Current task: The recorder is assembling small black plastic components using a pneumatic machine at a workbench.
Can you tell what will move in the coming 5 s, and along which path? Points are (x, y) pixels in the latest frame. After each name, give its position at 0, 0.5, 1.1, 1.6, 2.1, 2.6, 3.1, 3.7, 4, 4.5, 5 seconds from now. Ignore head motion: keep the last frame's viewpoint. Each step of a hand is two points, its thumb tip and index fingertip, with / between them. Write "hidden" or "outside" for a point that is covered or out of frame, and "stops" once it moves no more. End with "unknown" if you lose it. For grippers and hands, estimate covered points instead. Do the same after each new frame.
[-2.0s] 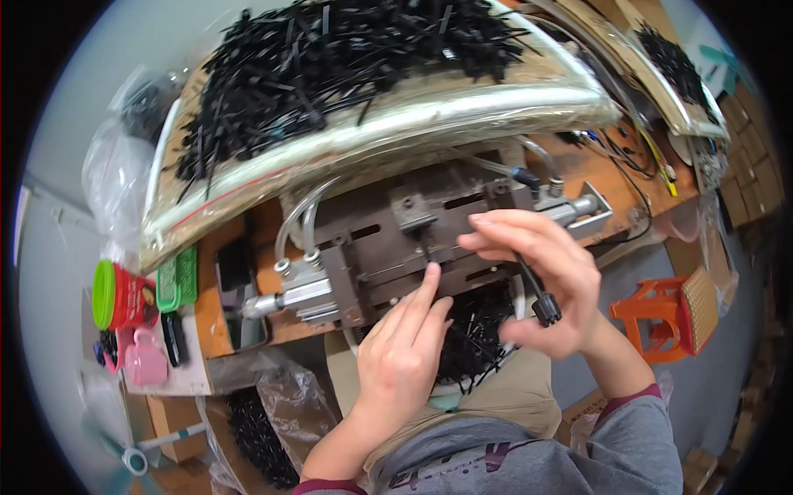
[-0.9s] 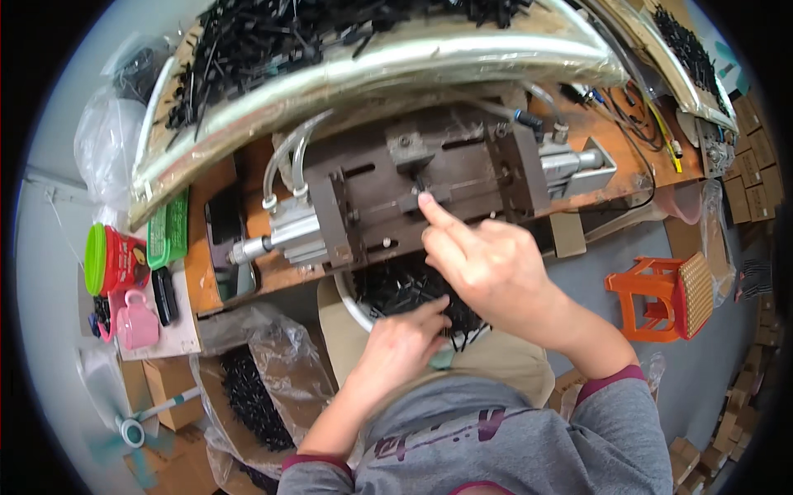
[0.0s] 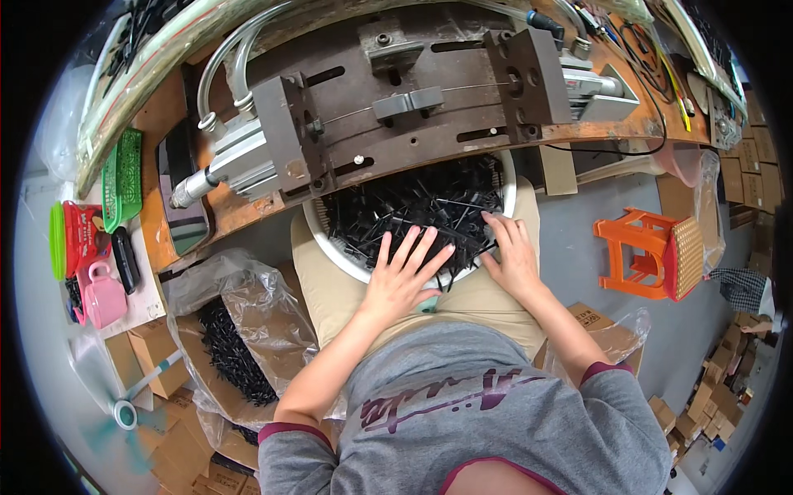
white basket of black parts: (413, 217) (411, 221) (408, 223) (405, 223) (425, 238) stops
black plastic wand with cap: hidden hidden hidden hidden outside (438, 74) (406, 89) hidden hidden hidden hidden
black plastic wand with cap: hidden hidden hidden hidden hidden outside hidden (350, 65) (406, 96) (413, 84) (405, 89)
left hand: (435, 293)/(451, 253) (407, 233)/(404, 178) (344, 246)/(304, 215) (328, 254)/(306, 231) (299, 173)/(271, 137) outside unknown
right hand: (488, 256)/(487, 214) (450, 215)/(443, 175) (491, 250)/(487, 212) (487, 190)/(472, 170) outside (464, 137)/(471, 96) (452, 182)/(451, 166) outside outside outside outside

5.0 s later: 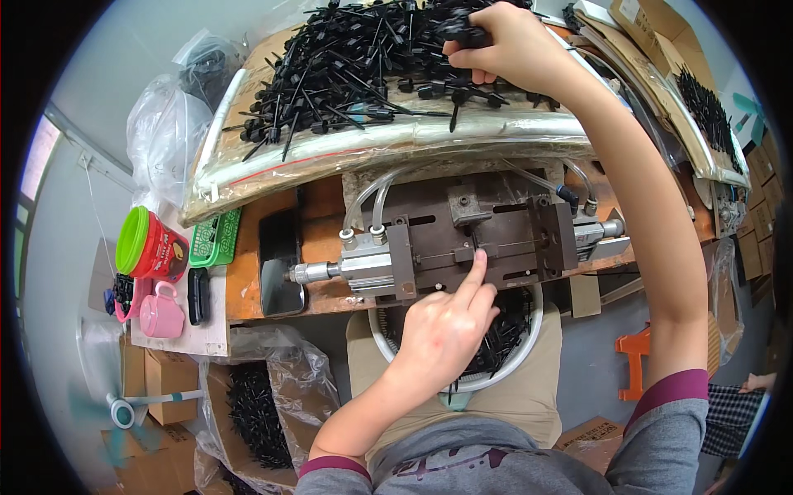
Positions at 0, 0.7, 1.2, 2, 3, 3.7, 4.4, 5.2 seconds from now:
black plastic wand with cap: (458, 32) (492, 256) (478, 246) (483, 264) hidden hidden hidden hidden
black plastic wand with cap: (463, 35) (536, 282) (576, 302) (529, 316) (483, 270) hidden hidden hidden
black plastic wand with cap: (468, 35) (552, 304) (581, 310) hidden (505, 284) hidden hidden hidden
black plastic wand with cap: hidden hidden hidden hidden hidden hidden (414, 73) (481, 236)
left hand: (490, 314)/(484, 296) (491, 317)/(496, 286) (486, 314)/(486, 294) (521, 355)/(524, 307) (510, 333)/(513, 304) (492, 240)/(492, 219) (410, 70)/(419, 62) (484, 309)/(485, 290)
right hand: (460, 65)/(466, 54) (519, 283)/(515, 253) (542, 273)/(547, 254) (527, 299)/(520, 265) (529, 277)/(520, 242) (522, 304)/(529, 283) (480, 285)/(482, 250) (467, 79)/(468, 68)

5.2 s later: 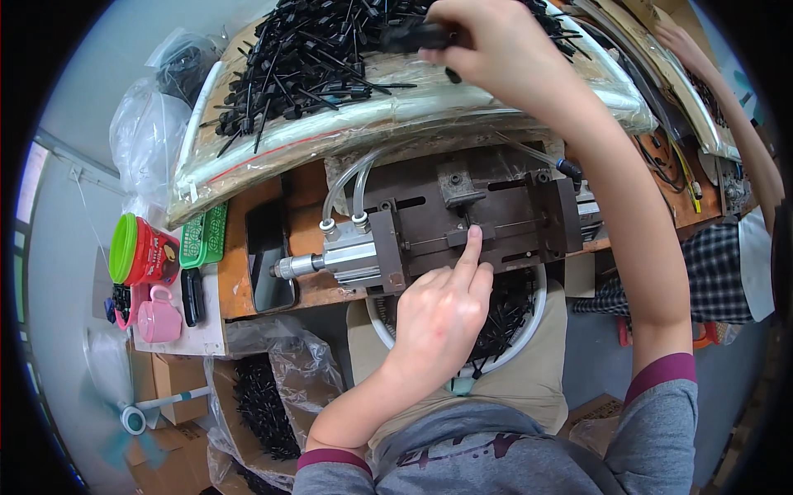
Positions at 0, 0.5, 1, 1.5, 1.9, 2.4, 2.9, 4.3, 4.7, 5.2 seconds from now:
black plastic wand with cap: (415, 37) (499, 266) (490, 270) (469, 223) (476, 253) hidden hidden hidden hidden hidden
black plastic wand with cap: (421, 37) (506, 266) (527, 274) (546, 280) (497, 265) (468, 222) hidden hidden hidden hidden
black plastic wand with cap: hidden (513, 272) (537, 282) (559, 292) (546, 301) (545, 255) (468, 230) hidden hidden hidden
black plastic wand with cap: hidden (495, 241) (498, 224) (528, 228) (549, 228) (575, 229) (580, 235) (472, 233) hidden hidden
black plastic wand with cap: hidden (541, 295) (555, 315) (567, 325) (559, 331) (616, 240) (618, 249) (526, 260) (446, 241) (472, 220)
left hand: (480, 294)/(479, 274) (481, 290)/(472, 242) (480, 327)/(489, 286) (478, 297)/(475, 273) (504, 322)/(502, 290) (476, 297)/(476, 274) (480, 311)/(485, 288) (489, 302)/(489, 274) (454, 303)/(453, 276) (479, 294)/(480, 274)
right hand: (445, 48)/(445, 36) (496, 236)/(484, 204) (516, 261)/(510, 232) (540, 265)/(531, 234) (521, 276)/(512, 243) (545, 236)/(539, 239) (550, 232)/(532, 219) (545, 264)/(544, 241) (434, 115)/(398, 72) (373, 81)/(379, 70)

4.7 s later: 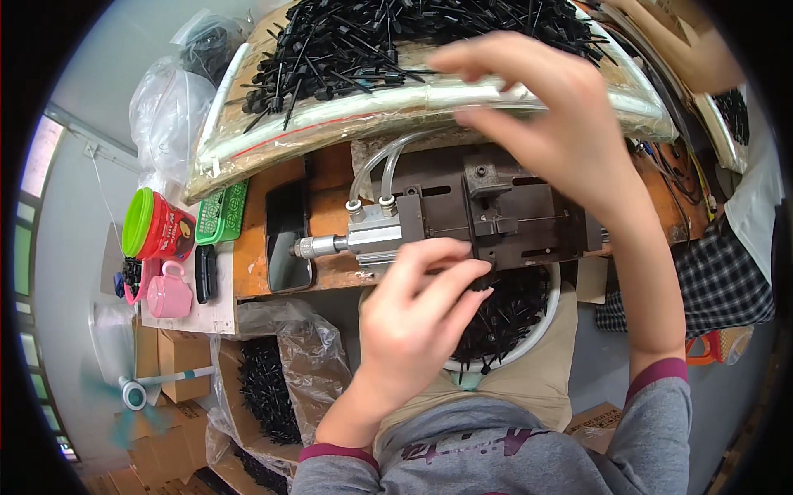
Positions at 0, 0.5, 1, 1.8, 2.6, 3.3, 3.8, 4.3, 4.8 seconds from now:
black plastic wand with cap: (472, 229) (495, 212) (491, 233) hidden hidden hidden hidden hidden hidden
black plastic wand with cap: hidden (377, 76) (450, 191) (494, 214) hidden hidden hidden hidden hidden
black plastic wand with cap: hidden (382, 66) (463, 181) (553, 206) (494, 216) (493, 230) hidden hidden hidden
black plastic wand with cap: hidden hidden hidden hidden (411, 72) (458, 93) (416, 283) (381, 298) (369, 292)
black plastic wand with cap: hidden hidden hidden hidden hidden (592, 119) (513, 345) (496, 383) (491, 378)
left hand: (475, 292)/(477, 265) (498, 287)/(500, 267) (478, 249)/(423, 164) (497, 288)/(499, 268) (500, 298)/(504, 274) (505, 283)/(475, 203) (453, 347)/(447, 311) (416, 354)/(417, 317) (407, 350)/(400, 314)
right hand: (469, 106)/(438, 61) (406, 70)/(413, 60) (501, 179)/(494, 158) (585, 239)/(586, 220) (464, 52)/(446, 33) (551, 115)/(538, 86) (507, 347)/(507, 320) (480, 400)/(494, 365) (476, 393)/(489, 362)

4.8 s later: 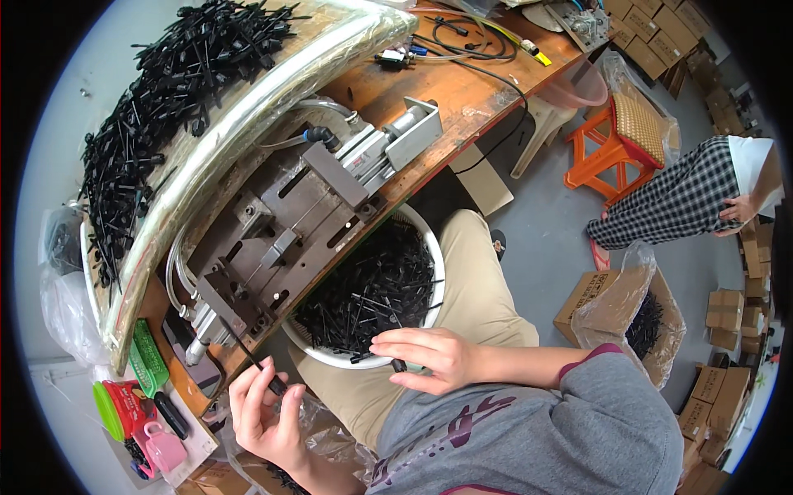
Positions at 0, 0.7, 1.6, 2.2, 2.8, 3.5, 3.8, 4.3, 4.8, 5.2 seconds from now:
black plastic wand with cap: (253, 358) (249, 357) (243, 376) (286, 259) (282, 239) hidden hidden hidden hidden hidden
black plastic wand with cap: (394, 359) (398, 346) (376, 348) (373, 288) (320, 229) (281, 234) hidden hidden hidden hidden
black plastic wand with cap: hidden hidden hidden hidden hidden (133, 163) (135, 268) (285, 236) (267, 242) hidden
black plastic wand with cap: hidden hidden hidden hidden hidden hidden hidden hidden (160, 147) (166, 195)
black plastic wand with cap: hidden hidden hidden hidden hidden hidden hidden hidden (154, 110) (164, 138)
left hand: (300, 384)/(266, 364) (295, 380)/(264, 359) (265, 375)/(243, 350) (318, 302)/(303, 285) (317, 288)/(296, 265) (130, 198)/(130, 191) (165, 300)/(139, 276) (335, 292)/(317, 276) (324, 281)/(289, 259) (196, 221)/(160, 197)
right hand: (394, 378)/(377, 348) (400, 363)/(398, 343) (382, 377)/(381, 365) (379, 336)/(369, 314) (338, 273)/(317, 248) (328, 278)/(325, 274) (236, 250)/(229, 228) (134, 180)/(123, 157) (133, 124)/(143, 119) (157, 114)/(154, 124)

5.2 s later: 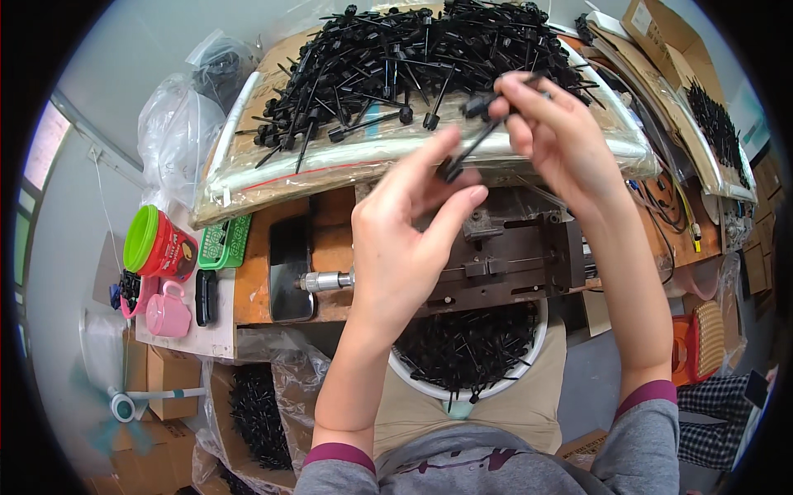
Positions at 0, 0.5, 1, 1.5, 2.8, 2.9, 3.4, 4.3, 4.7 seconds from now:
black plastic wand with cap: (468, 150) (490, 260) hidden hidden hidden hidden hidden hidden hidden
black plastic wand with cap: (489, 101) (563, 211) (486, 257) (506, 279) hidden hidden hidden hidden hidden
black plastic wand with cap: hidden (565, 233) (564, 278) (538, 291) hidden hidden hidden hidden hidden
black plastic wand with cap: hidden (595, 216) (568, 309) (560, 329) (487, 259) (487, 254) (496, 291) hidden hidden
black plastic wand with cap: (440, 99) (440, 99) (440, 99) (440, 99) (441, 117) (447, 121) (464, 217) (494, 278) hidden
black plastic wand with cap: hidden hidden hidden hidden hidden hidden (470, 93) (519, 236) (486, 252)
black plastic wand with cap: hidden hidden hidden hidden hidden hidden (400, 120) (400, 120) (412, 98)
left hand: (481, 199)/(459, 144) (496, 331)/(499, 308) (489, 327)/(491, 304) (517, 344)/(528, 317) (459, 125)/(448, 107) (462, 128)/(454, 110) (472, 278)/(471, 247) (448, 171)/(427, 156) (433, 122)/(398, 109)
right hand: (522, 86)/(501, 85) (583, 204)/(569, 196) (563, 265)/(552, 274) (536, 281)/(526, 300) (502, 329)/(503, 313) (501, 325)/(502, 311) (471, 108)/(471, 90) (520, 291)/(525, 265) (495, 323)/(498, 311)

